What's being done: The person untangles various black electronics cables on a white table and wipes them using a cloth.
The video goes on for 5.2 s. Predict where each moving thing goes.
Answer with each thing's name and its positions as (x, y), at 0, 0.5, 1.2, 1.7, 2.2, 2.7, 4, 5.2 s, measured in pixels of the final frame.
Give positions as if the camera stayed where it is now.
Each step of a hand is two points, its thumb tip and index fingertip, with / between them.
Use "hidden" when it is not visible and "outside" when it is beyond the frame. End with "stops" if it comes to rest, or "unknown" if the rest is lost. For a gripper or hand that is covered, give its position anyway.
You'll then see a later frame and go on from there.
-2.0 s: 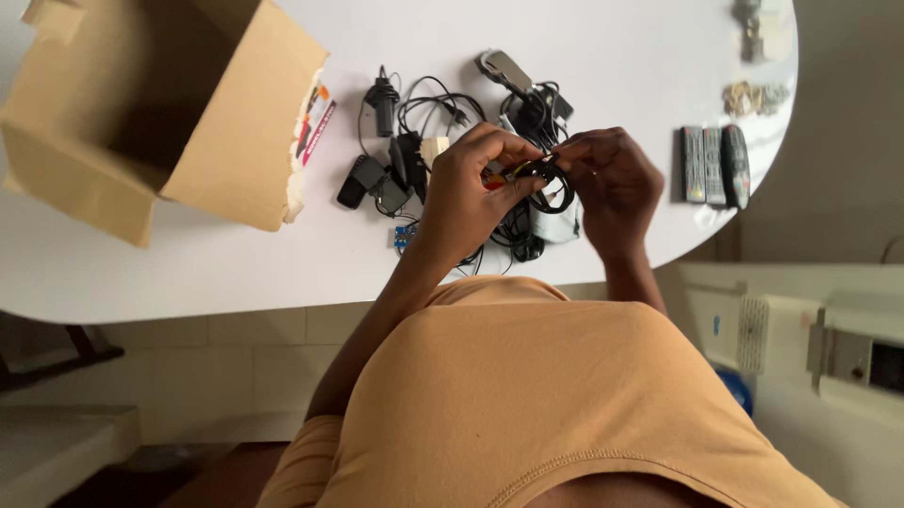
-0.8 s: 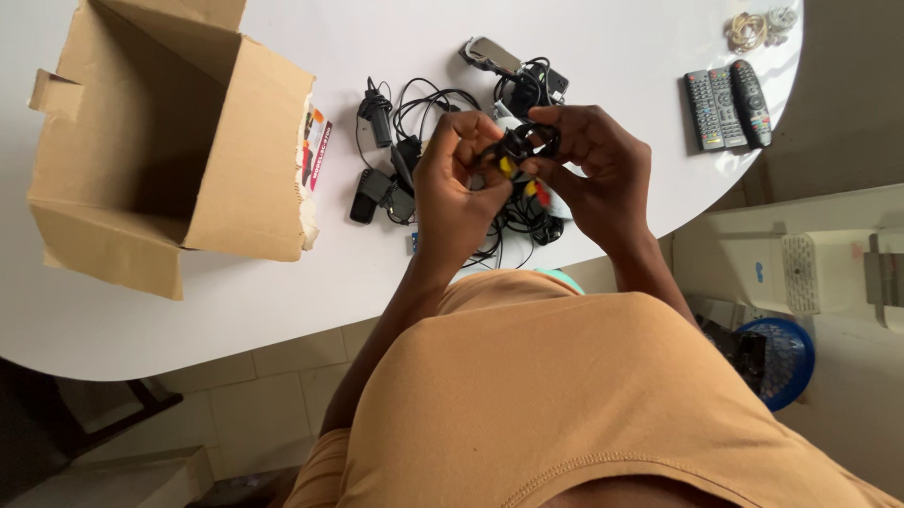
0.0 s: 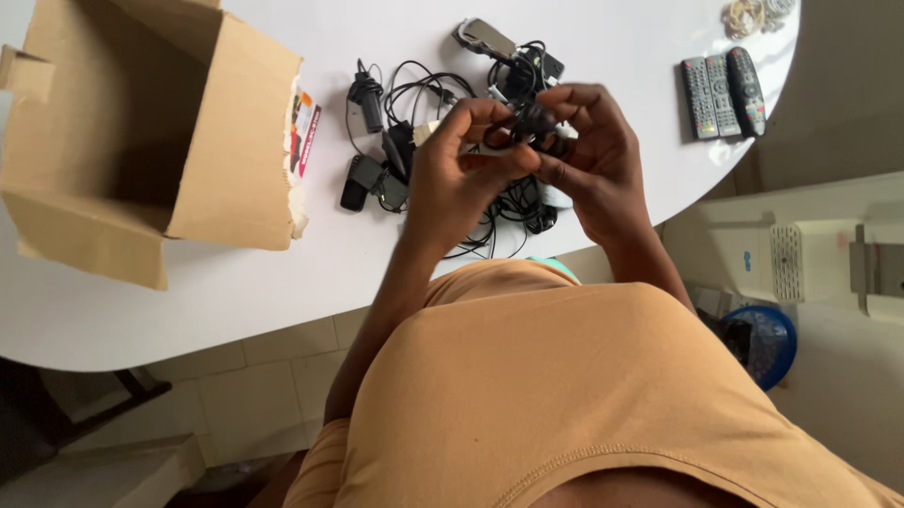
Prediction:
black RCA cable with red, yellow and white plugs: (527, 127) (532, 133) (495, 140) (470, 112) (482, 148) (482, 158) (504, 142) (502, 128)
left hand: (534, 156)/(512, 121) (528, 154)/(518, 129) (483, 128)/(493, 126) (444, 115)/(460, 109) (400, 118)/(414, 121) (488, 144)/(465, 96) (510, 146)/(481, 150) (481, 137)/(473, 109)
right hand: (529, 157)/(548, 103) (554, 147)/(551, 110) (585, 109)/(585, 100) (618, 87)/(641, 67) (539, 144)/(541, 129) (509, 159)/(492, 128) (520, 172)/(527, 141) (684, 94)/(685, 73)

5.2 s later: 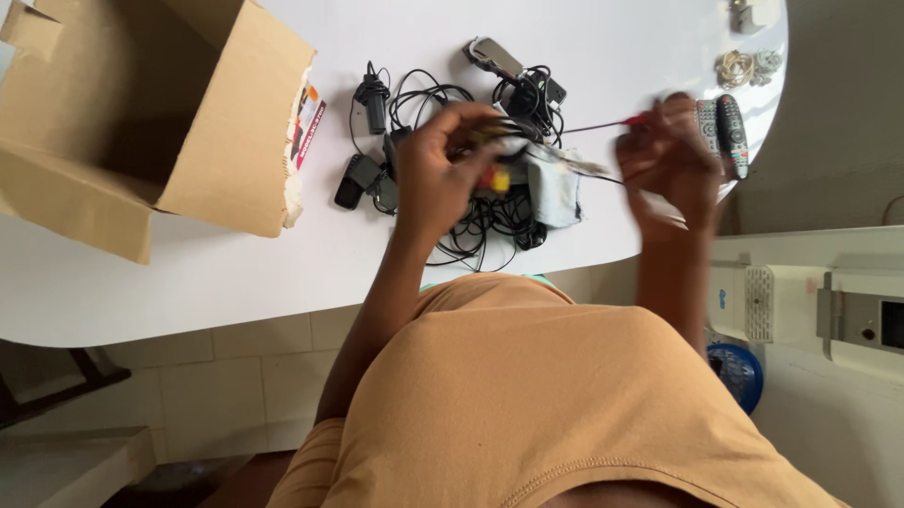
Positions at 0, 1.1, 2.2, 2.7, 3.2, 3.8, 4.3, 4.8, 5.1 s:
black RCA cable with red, yellow and white plugs: (517, 138) (519, 144) (551, 128) (540, 189) (508, 154) (500, 137) (496, 132) (498, 151) (509, 151)
left hand: (498, 145)/(494, 117) (493, 142)/(483, 134) (464, 123)/(457, 117) (555, 190)/(549, 161) (502, 153)/(488, 123) (450, 122)/(437, 99) (394, 128)/(382, 120) (408, 97)/(481, 101) (486, 173)/(482, 118)
right hand: (692, 124)/(694, 105) (554, 138)/(571, 135) (686, 86)/(655, 104) (631, 105)/(603, 128) (552, 170)/(569, 107) (597, 148)/(605, 145) (838, 101)/(829, 94) (565, 160)/(574, 111) (543, 155)/(549, 141)

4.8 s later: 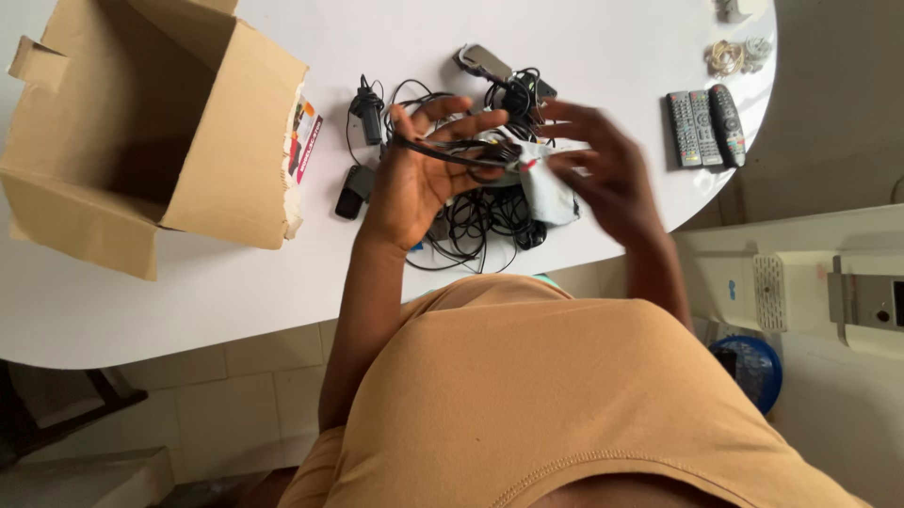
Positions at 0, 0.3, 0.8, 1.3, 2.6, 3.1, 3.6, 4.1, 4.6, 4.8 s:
black RCA cable with red, yellow and white plugs: (483, 154) (495, 154) (515, 164) (494, 154) (482, 158) (510, 165) (454, 175) (460, 133) (191, 133) (315, 228)
left hand: (390, 107)/(464, 107) (473, 176)/(466, 123) (537, 179)/(529, 153) (466, 137)/(471, 128) (307, 143)/(253, 129) (526, 176)/(519, 142) (412, 120)/(393, 117) (365, 147)/(364, 122) (164, 188)/(156, 162) (371, 163)/(379, 149)
right hand: (552, 159)/(558, 111) (529, 155)/(534, 142) (532, 167)/(541, 148) (524, 168)/(532, 162) (607, 156)/(606, 137) (529, 141)/(534, 140) (515, 206)/(520, 208) (543, 150)/(552, 143) (661, 122)/(650, 146) (573, 175)/(562, 155)

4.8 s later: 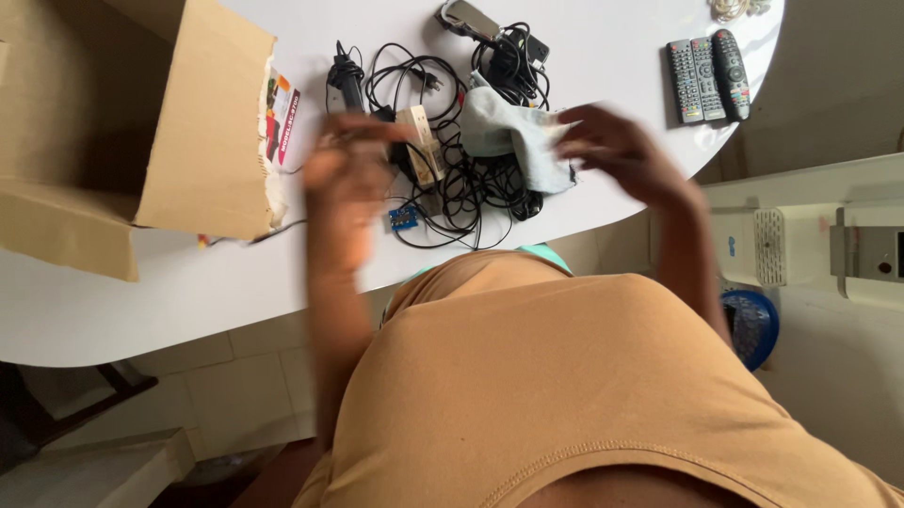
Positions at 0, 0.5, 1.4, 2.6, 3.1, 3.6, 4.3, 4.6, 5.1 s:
black RCA cable with red, yellow and white plugs: (304, 214) (535, 148) (357, 220) (442, 141) (419, 152) (421, 127) (409, 146) (416, 135) (425, 115)
light grey cloth: (520, 135) (520, 135) (520, 135) (520, 135) (520, 135) (520, 135) (484, 29) outside (560, 112)
left hand: (358, 143)/(366, 127) (403, 206)/(403, 208) (333, 230)/(323, 234) (415, 166)/(423, 162) (427, 162)/(416, 142) (438, 140)/(447, 137) (435, 155)/(401, 125) (435, 156)/(412, 122) (425, 122)/(424, 103)
right hand: (574, 148)/(562, 126) (817, 19)/(796, 40) (645, 36)/(630, 42) (561, 115)/(554, 96) (551, 168)/(548, 188) (545, 201)/(544, 214) (604, 50)/(561, 44) (599, 120)/(574, 79) (569, 132)/(560, 73)

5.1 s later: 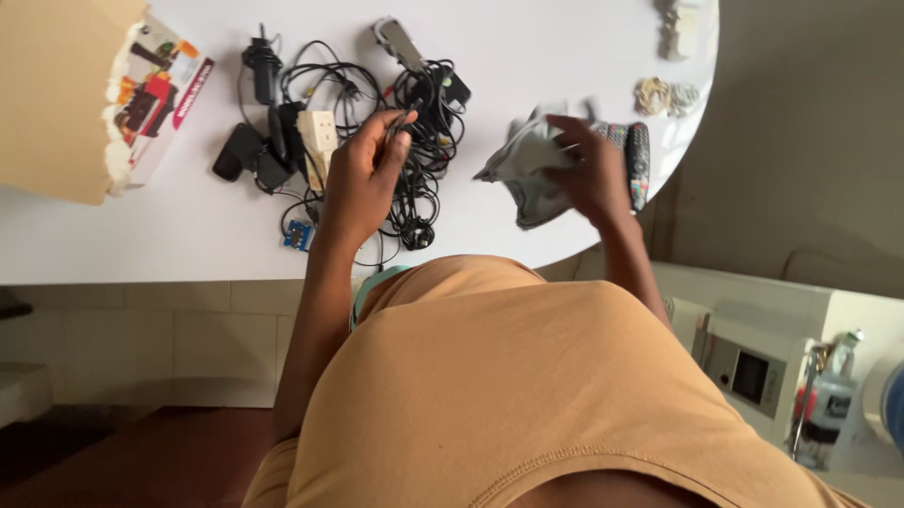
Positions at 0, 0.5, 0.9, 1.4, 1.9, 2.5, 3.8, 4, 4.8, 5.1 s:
black RCA cable with red, yellow and white plugs: (407, 133) (434, 140) (502, 184) (501, 205) (479, 188) (523, 191) (474, 138) (469, 141) (478, 161) (482, 174)
light grey cloth: (540, 167) (446, 166) (482, 146) (557, 145) (550, 147) (533, 142) (494, 199) (487, 199) (508, 104) (574, 115)
left hand: (406, 140)/(408, 120) (488, 163)/(478, 146) (501, 218)/(501, 213) (437, 250)/(452, 239) (322, 175)/(324, 155) (514, 208)/(509, 222) (497, 147)/(496, 148) (500, 173)/(496, 177) (463, 191)/(462, 214) (369, 259)/(371, 278)
right hand: (537, 180)/(540, 124) (509, 162)/(476, 143) (521, 109)/(506, 107) (585, 103)/(583, 103) (592, 103)/(564, 101) (551, 107)/(556, 98) (540, 159)/(477, 166) (527, 152)/(472, 154) (511, 53)/(526, 41) (595, 67)/(608, 58)

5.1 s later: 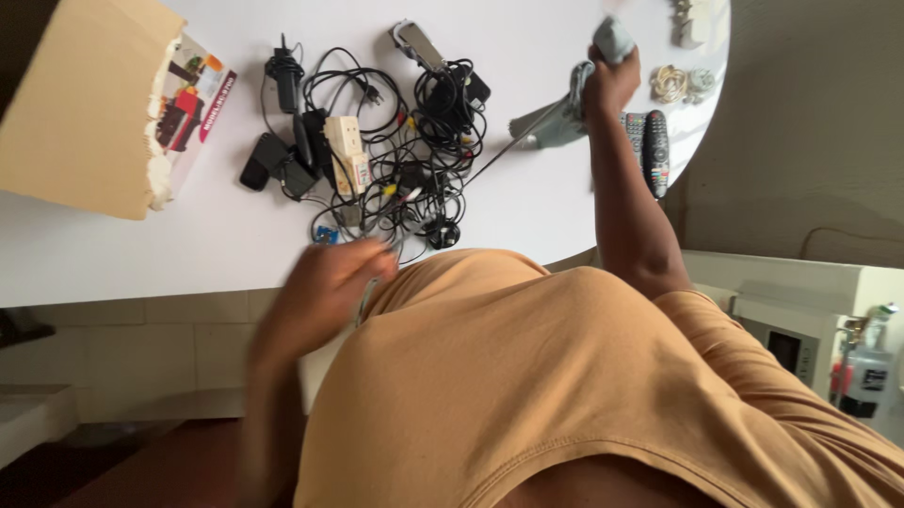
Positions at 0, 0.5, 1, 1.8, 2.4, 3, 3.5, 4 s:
black RCA cable with red, yellow and white plugs: (487, 165) (425, 150) (470, 117) (482, 165) (465, 184) (380, 98) (469, 176) (505, 189)
light grey cloth: (576, 99) (600, 101) (532, 153) (482, 137) (555, 77) (601, 128) (519, 205) (505, 127)
left hand: (380, 256)/(383, 275) (281, 221)/(292, 248) (454, 124)/(463, 128) (474, 192)/(472, 204) (368, 271)/(380, 277) (313, 137)/(327, 142) (485, 220)/(488, 218) (494, 213)/(491, 226)
right hand: (595, 49)/(608, 38) (649, 47)/(639, 49) (565, 127)/(544, 134) (496, 87)/(491, 90) (598, 38)/(595, 26) (651, 74)/(626, 80) (515, 170)/(508, 170) (531, 82)/(527, 79)

